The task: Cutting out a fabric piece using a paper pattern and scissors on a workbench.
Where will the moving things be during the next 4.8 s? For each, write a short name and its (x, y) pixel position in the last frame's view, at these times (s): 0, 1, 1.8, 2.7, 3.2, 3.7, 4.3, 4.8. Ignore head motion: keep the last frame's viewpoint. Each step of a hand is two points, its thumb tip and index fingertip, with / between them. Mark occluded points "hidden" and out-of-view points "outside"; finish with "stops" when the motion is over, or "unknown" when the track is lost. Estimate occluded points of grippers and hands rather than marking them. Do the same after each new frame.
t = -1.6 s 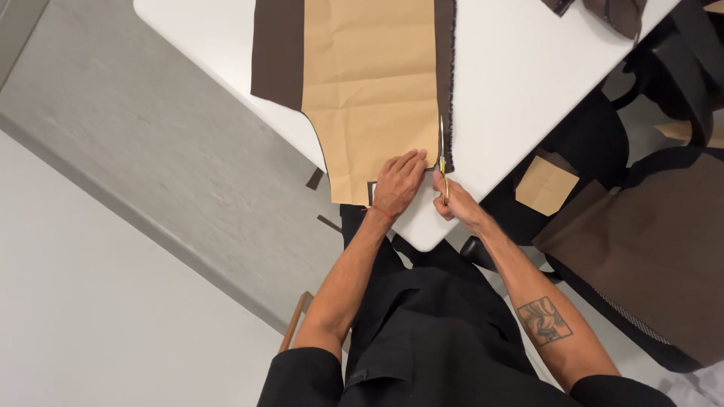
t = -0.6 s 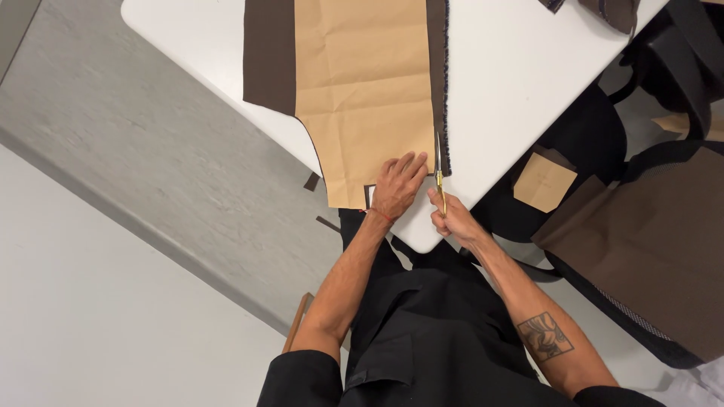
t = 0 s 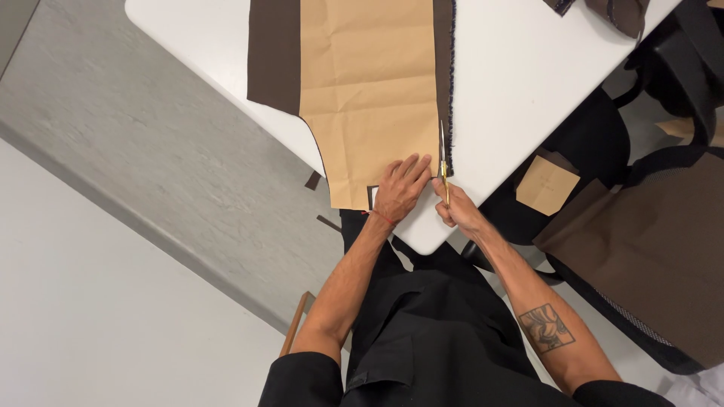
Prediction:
gold-handled scissors: (443, 168) (447, 162) (447, 162) (447, 150) (449, 186) (457, 201) (450, 152) (451, 168)
large tan paper pattern: (369, 94) (369, 94) (369, 94) (369, 94) (371, 78) (366, 67) (364, 66) (366, 78)
left hand: (420, 178)/(425, 168) (421, 181)/(428, 168) (421, 182)/(428, 169) (423, 183)/(428, 170) (404, 159)/(400, 159) (381, 149)/(378, 159) (380, 150)/(376, 160) (432, 184)/(422, 167)
right hand: (437, 179)/(432, 196) (442, 171)/(436, 192) (438, 169)/(430, 187) (439, 159)/(435, 181) (459, 190)/(452, 216) (476, 206)/(456, 230) (454, 152)/(446, 180) (456, 168)/(448, 196)

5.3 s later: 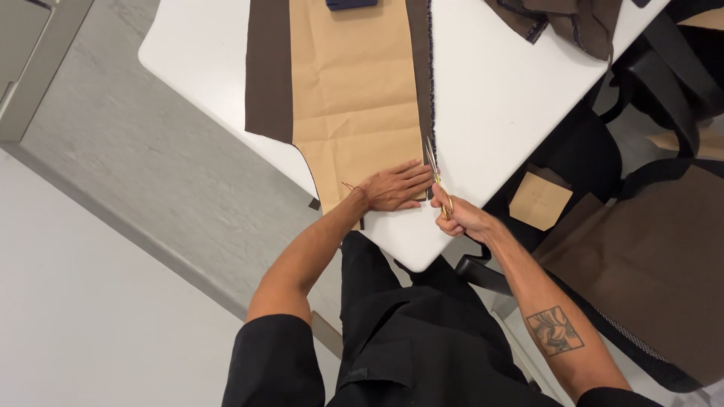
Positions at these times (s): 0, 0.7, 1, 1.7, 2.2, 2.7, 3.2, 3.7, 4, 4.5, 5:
gold-handled scissors: (438, 181) (439, 170) (441, 169) (444, 167) (442, 158) (441, 151) (440, 147) (439, 140) (437, 132) (436, 123) (440, 118)
left hand: (420, 205)/(433, 177) (428, 208)/(441, 184) (428, 206)/(442, 183) (429, 205)/(442, 182) (428, 206)/(442, 184) (429, 206)/(441, 184) (429, 205)/(442, 183) stops
right hand: (439, 183)/(437, 208) (432, 180)/(425, 193) (435, 180)/(429, 197) (437, 176)/(432, 195) (435, 167)/(427, 182) (433, 160)/(433, 181) (434, 158)/(434, 176) (433, 150)/(437, 170) (433, 141)/(440, 163) (433, 133)/(434, 156) (434, 127)/(436, 151)

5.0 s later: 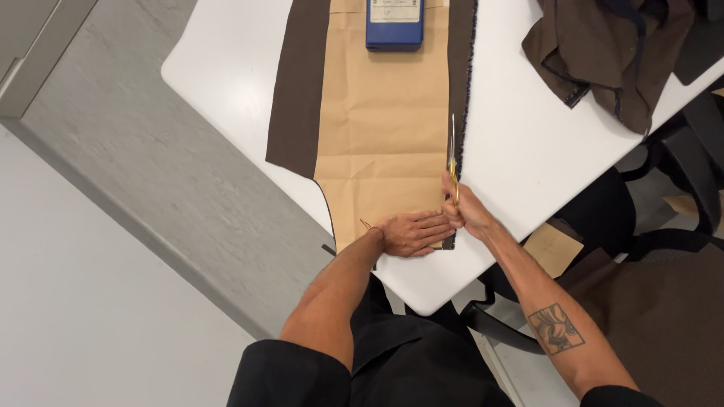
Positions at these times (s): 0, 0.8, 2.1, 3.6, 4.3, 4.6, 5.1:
gold-handled scissors: (454, 164) (453, 148) (456, 130) (461, 97) (463, 82) (462, 83) (464, 73)
right hand: (447, 173)/(445, 197) (444, 158)/(453, 181) (448, 139)/(456, 162) (456, 104)/(456, 135) (458, 84)/(465, 117) (453, 90)/(457, 118) (452, 80)/(457, 108)

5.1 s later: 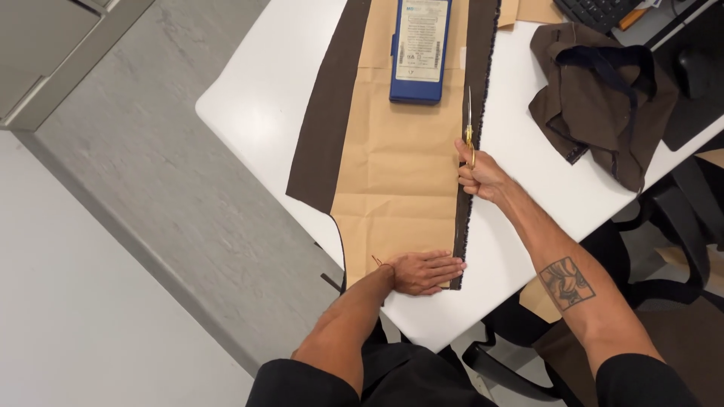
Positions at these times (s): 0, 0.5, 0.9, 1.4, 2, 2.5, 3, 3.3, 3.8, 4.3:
gold-handled scissors: (469, 132) (471, 120) (470, 115) (471, 115) (471, 109) (465, 109) (462, 128) (460, 131) (458, 115) (462, 116)
left hand: (439, 288)/(460, 269) (443, 286)/(463, 267) (443, 285)/(463, 265) (442, 288)/(461, 269) (442, 286)/(461, 267) (435, 286)/(461, 269) (447, 252)/(467, 239) (434, 226)/(459, 200) (425, 222)/(455, 198) (426, 224)/(456, 200)
right hand: (459, 137)/(462, 162) (462, 123)/(470, 150) (463, 119)/(469, 147) (462, 120)/(467, 145) (459, 113)/(467, 136) (455, 113)/(462, 138) (452, 132)/(461, 156) (458, 134)/(455, 158) (453, 120)/(445, 149) (456, 126)/(457, 150)

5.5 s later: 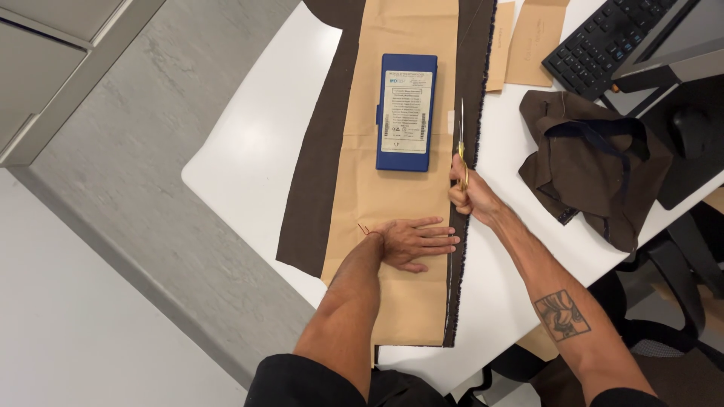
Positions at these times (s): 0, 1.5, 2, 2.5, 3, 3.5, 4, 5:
gold-handled scissors: (462, 149) (464, 121) (466, 110) (468, 98) (465, 89) (463, 88) (467, 78) (463, 59)
right hand: (461, 155)/(447, 182) (456, 128)/(439, 156) (458, 116)/(468, 143) (460, 103)/(468, 132) (462, 91)/(469, 123) (458, 91)/(469, 121) (457, 85)/(471, 112) (457, 59)/(466, 92)

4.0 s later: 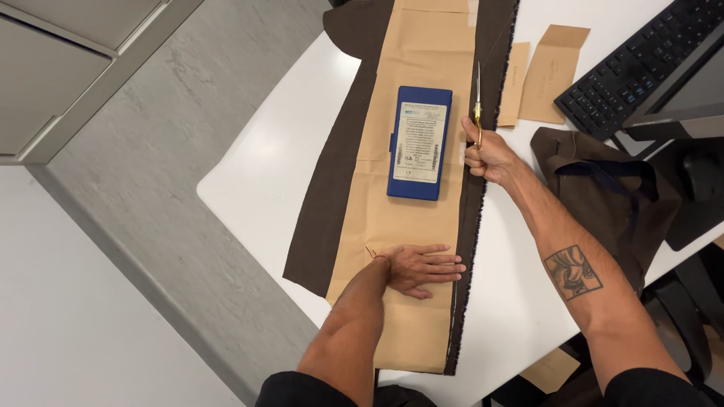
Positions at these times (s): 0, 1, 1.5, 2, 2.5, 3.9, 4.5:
gold-handled scissors: (477, 109) (475, 90) (471, 88) (472, 75) (475, 71) (475, 79) (480, 308)
right hand: (468, 115)/(481, 140) (468, 90)/(477, 122) (465, 92)/(471, 120) (463, 80)/(477, 108) (470, 69)/(477, 102) (479, 77)/(478, 113) (498, 323)/(465, 337)

